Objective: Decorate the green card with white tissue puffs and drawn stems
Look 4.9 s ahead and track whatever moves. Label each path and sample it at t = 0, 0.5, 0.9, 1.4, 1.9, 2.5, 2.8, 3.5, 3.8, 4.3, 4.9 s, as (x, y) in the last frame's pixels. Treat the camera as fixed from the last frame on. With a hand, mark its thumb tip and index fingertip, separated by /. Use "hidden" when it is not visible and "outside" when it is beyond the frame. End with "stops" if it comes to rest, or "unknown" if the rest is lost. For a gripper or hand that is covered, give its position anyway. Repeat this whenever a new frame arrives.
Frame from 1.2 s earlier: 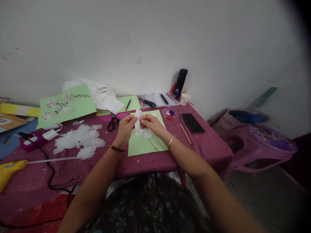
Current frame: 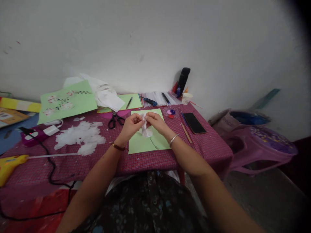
white tissue with purple stains: (144, 124) (144, 124) (143, 126) (143, 124) (145, 126) (144, 126) (143, 124) (145, 111) (145, 115) stops
left hand: (146, 121)/(142, 121) (144, 120)/(143, 124) (142, 125)/(139, 129) (139, 122)/(139, 126) (141, 123)/(141, 126) (143, 119)/(141, 125) (139, 117)/(138, 123) (137, 114)/(138, 120) (141, 114)/(146, 125) (148, 121)/(146, 125) (145, 120)/(143, 124)
right hand: (143, 117)/(147, 121) (143, 118)/(147, 121) (142, 125)/(144, 126) (143, 122)/(146, 123) (141, 119)/(147, 121) (141, 122)/(146, 123) (143, 120)/(147, 120) (153, 109)/(155, 111) (147, 114)/(150, 115) (149, 112)/(151, 113) (147, 115)/(151, 118)

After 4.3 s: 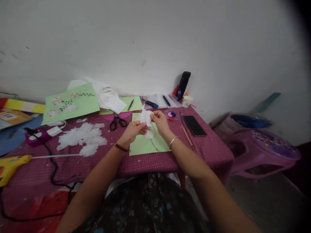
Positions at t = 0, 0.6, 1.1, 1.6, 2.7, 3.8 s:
left hand: (149, 123)/(147, 127) (146, 122)/(144, 126) (138, 117)/(136, 121) (146, 123)/(143, 120) (148, 124)/(146, 129) (145, 127)/(146, 127)
right hand: (150, 115)/(152, 115) (148, 117)/(152, 120) (151, 113)/(154, 116) (147, 117)/(150, 119) (150, 113)/(154, 115) (147, 118)/(151, 122)

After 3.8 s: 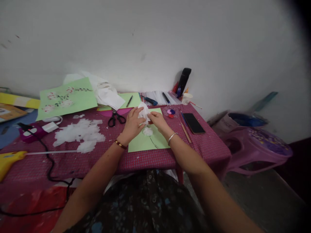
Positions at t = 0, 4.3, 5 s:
white tissue with purple stains: (144, 113) (155, 120) (142, 129)
left hand: (144, 123)/(145, 123) (163, 145)/(163, 139) (141, 120)/(139, 124)
right hand: (146, 115)/(150, 119) (159, 102)/(153, 106) (162, 101)/(152, 102)

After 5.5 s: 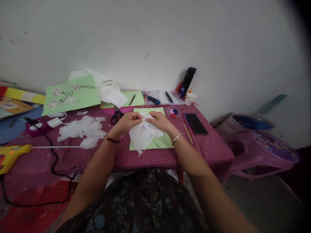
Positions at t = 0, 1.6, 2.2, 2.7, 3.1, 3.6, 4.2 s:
white tissue with purple stains: (143, 133) (142, 121) (144, 134) (144, 131) (146, 121) (144, 118) (144, 126)
left hand: (144, 121)/(142, 121) (143, 117)/(142, 113) (145, 122)/(142, 124) (145, 119)/(140, 125) (137, 113)/(135, 117) (130, 107)/(127, 110) (141, 112)/(142, 117)
right hand: (146, 120)/(151, 121) (150, 118)/(155, 116) (144, 120)/(148, 119) (148, 113)/(149, 117) (157, 105)/(158, 111) (157, 106)/(157, 110) (147, 113)/(151, 117)

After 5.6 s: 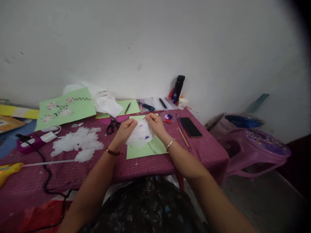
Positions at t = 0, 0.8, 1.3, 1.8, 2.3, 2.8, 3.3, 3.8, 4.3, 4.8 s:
white tissue with purple stains: (140, 133) (133, 128) (144, 126) (140, 127) (139, 130) (139, 129) (142, 131) (141, 132) (140, 133) (137, 136)
left hand: (138, 123)/(136, 128) (126, 118)/(124, 119) (143, 136)/(140, 131) (140, 126)/(138, 130) (134, 124)/(131, 129) (131, 123)/(130, 125) (140, 125)/(138, 123) (135, 123)/(137, 127) (134, 122)/(135, 126) (135, 122)/(134, 124)
right hand: (145, 116)/(146, 122) (144, 120)/(148, 122) (147, 117)/(150, 119) (141, 123)/(141, 120) (144, 121)/(145, 124) (145, 120)/(146, 122) (141, 123)/(140, 124) (140, 124)/(139, 124) (141, 123)/(141, 123) (140, 125)/(139, 125)

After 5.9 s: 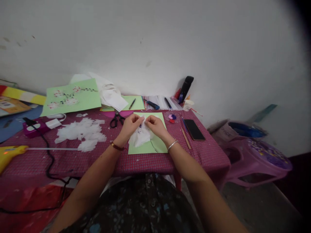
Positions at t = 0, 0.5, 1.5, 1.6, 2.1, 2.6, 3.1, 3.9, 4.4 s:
white tissue with purple stains: (141, 134) (141, 132) (143, 131) (143, 131) (146, 126) (142, 129) (147, 126) (146, 132) (148, 130)
left hand: (144, 119)/(141, 121) (140, 118)/(139, 122) (143, 121)/(139, 125) (141, 120)/(136, 126) (146, 123)/(141, 126) (141, 120)/(140, 122) (146, 125)/(140, 129) (143, 123)/(139, 127) (144, 123)/(140, 126)
right hand: (145, 122)/(147, 124) (146, 121)/(148, 122) (147, 121)/(148, 122) (148, 120)/(149, 121) (152, 116)/(153, 117) (147, 122)/(147, 121) (151, 118)/(152, 120) (148, 121)/(148, 120) (151, 118)/(152, 120)

